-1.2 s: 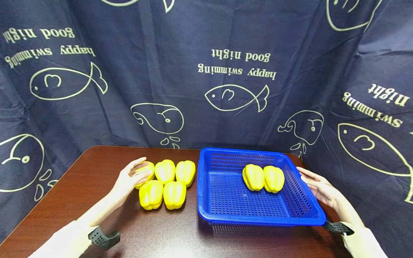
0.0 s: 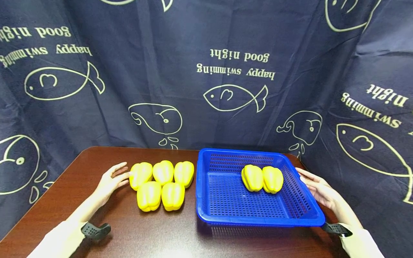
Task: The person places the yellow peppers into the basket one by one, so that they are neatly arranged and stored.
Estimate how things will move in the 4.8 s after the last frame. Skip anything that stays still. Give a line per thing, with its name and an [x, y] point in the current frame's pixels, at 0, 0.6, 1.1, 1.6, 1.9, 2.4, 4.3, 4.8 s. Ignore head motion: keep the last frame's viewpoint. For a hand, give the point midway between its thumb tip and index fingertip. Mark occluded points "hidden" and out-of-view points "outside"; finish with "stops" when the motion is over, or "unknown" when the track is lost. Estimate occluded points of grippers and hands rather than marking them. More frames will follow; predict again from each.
yellow bell pepper: [141, 175] [141, 175] [141, 174] [141, 175] [141, 175] [140, 175] [140, 166] [149, 164]
left hand: [126, 170] [136, 168] [137, 170] [136, 171] [136, 171] [134, 172] [135, 162] [144, 158]

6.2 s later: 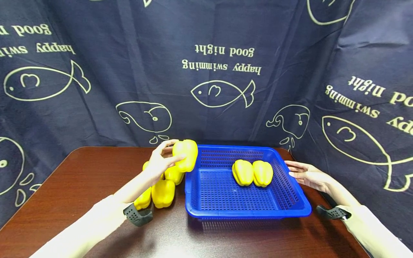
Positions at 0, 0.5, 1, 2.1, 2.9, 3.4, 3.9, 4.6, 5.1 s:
yellow bell pepper: [185, 155] [199, 156] [210, 155] [225, 160] [225, 169] [223, 171] stops
left hand: [180, 149] [196, 150] [208, 148] [224, 154] [224, 164] [223, 166] [222, 168] [221, 166] [218, 160]

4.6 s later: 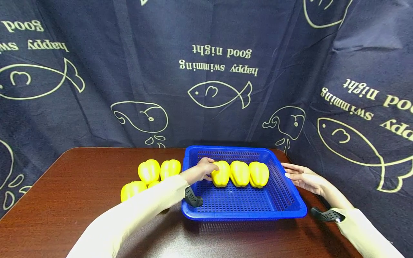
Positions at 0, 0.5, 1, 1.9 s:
left hand: [217, 167] [215, 161] [206, 155] [181, 157]

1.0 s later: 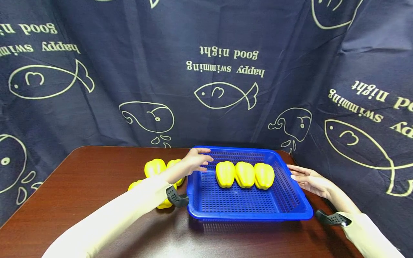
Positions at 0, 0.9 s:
left hand: [212, 156] [187, 156]

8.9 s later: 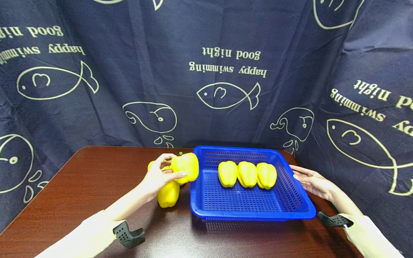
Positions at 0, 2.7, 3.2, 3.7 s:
yellow bell pepper: [185, 168] [267, 178] [271, 184] [273, 188]
left hand: [181, 166] [266, 176] [270, 180] [272, 185]

